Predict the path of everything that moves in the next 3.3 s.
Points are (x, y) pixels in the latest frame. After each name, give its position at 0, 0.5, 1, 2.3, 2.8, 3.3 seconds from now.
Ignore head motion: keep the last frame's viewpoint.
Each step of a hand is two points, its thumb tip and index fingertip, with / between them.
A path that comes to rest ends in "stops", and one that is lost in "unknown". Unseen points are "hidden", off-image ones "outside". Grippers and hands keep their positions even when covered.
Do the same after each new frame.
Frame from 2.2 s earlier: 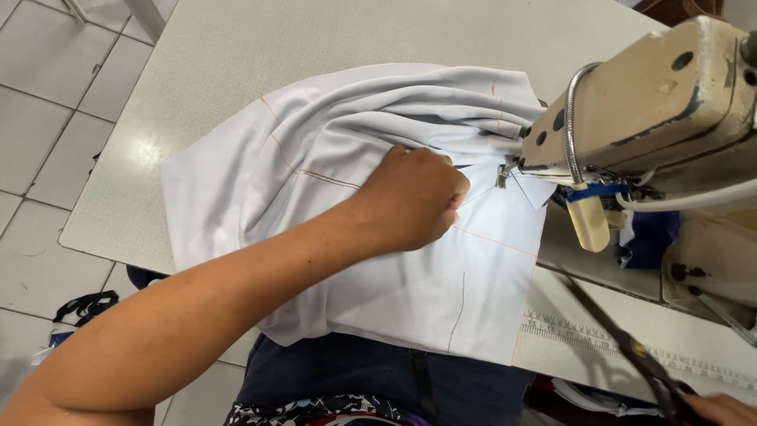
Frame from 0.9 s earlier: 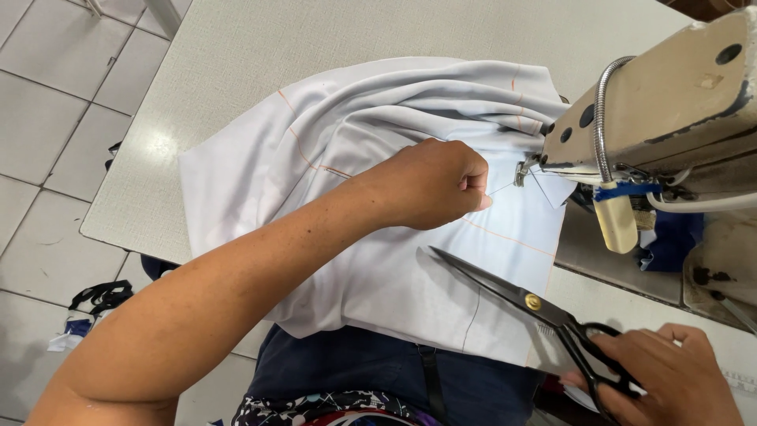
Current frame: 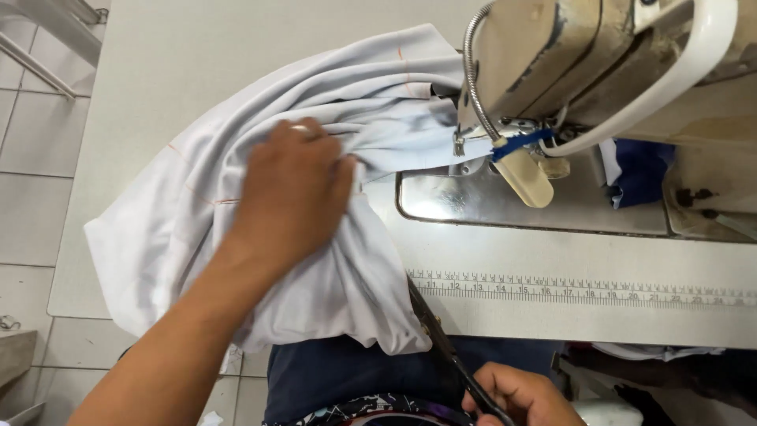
white fabric garment with orange lines: (290, 201) (303, 198) (302, 198) (285, 219) (268, 210) (252, 214)
large black tailor's scissors: (438, 331) (416, 285) (422, 279) (623, 223) stops
left hand: (351, 160)/(330, 174) (330, 149)/(292, 199) (332, 141)/(290, 195) (268, 206)/(258, 183) (265, 265)/(233, 173) (359, 348)/(366, 229)
right hand: (470, 411)/(474, 412) (463, 347)/(442, 377) (459, 346)/(448, 368) unknown

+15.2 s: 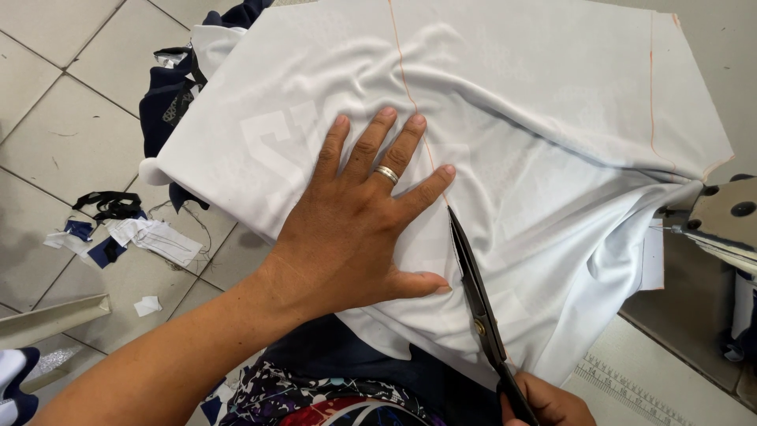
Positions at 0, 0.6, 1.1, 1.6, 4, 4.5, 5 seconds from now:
white fabric garment with orange lines: (455, 178) (458, 179) (459, 179) (457, 179) (401, 165) (498, 159) (514, 220)
large black tailor's scissors: hidden hidden (496, 323) (503, 323) hidden hidden (626, 315)
left hand: (447, 293)/(451, 171) (446, 296)/(450, 171) (434, 299)/(453, 173) (434, 299)/(454, 173) (421, 141)/(362, 10) outside (520, 325)/(555, 227)

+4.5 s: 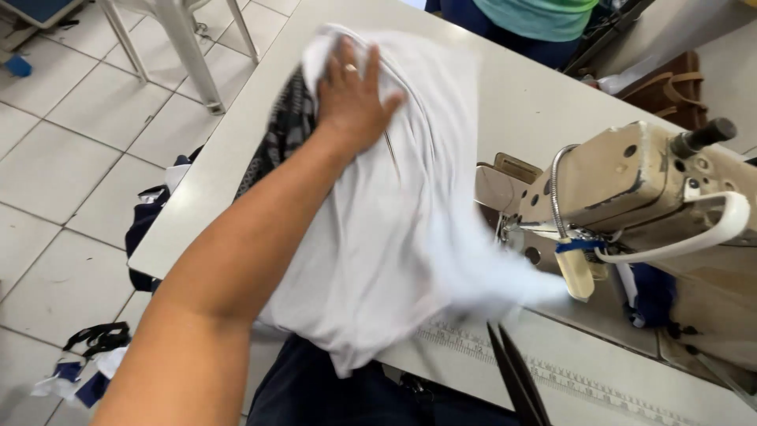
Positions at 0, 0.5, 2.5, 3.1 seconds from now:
white fabric garment with orange lines: (390, 207) (380, 241) (351, 245) (351, 239)
large black tailor's scissors: hidden (470, 288) (471, 358) (446, 340)
left hand: (403, 94)/(372, 45) (418, 323)/(399, 237) (337, 322)/(335, 225) (334, 314)/(326, 210)

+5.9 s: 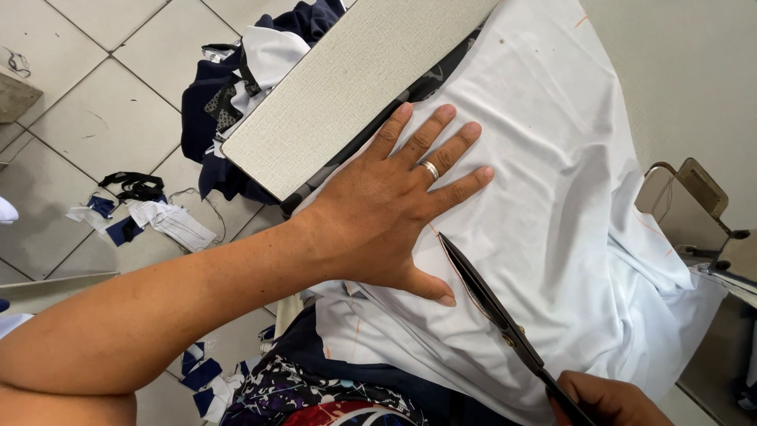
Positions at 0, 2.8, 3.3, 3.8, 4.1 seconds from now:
white fabric garment with orange lines: (509, 225) (507, 222) (529, 240) (530, 258) (547, 289)
left hand: (451, 305)/(491, 171) (446, 305)/(486, 165) (446, 269)/(496, 129) (444, 114)/(422, 75) (444, 52)/(415, 53)

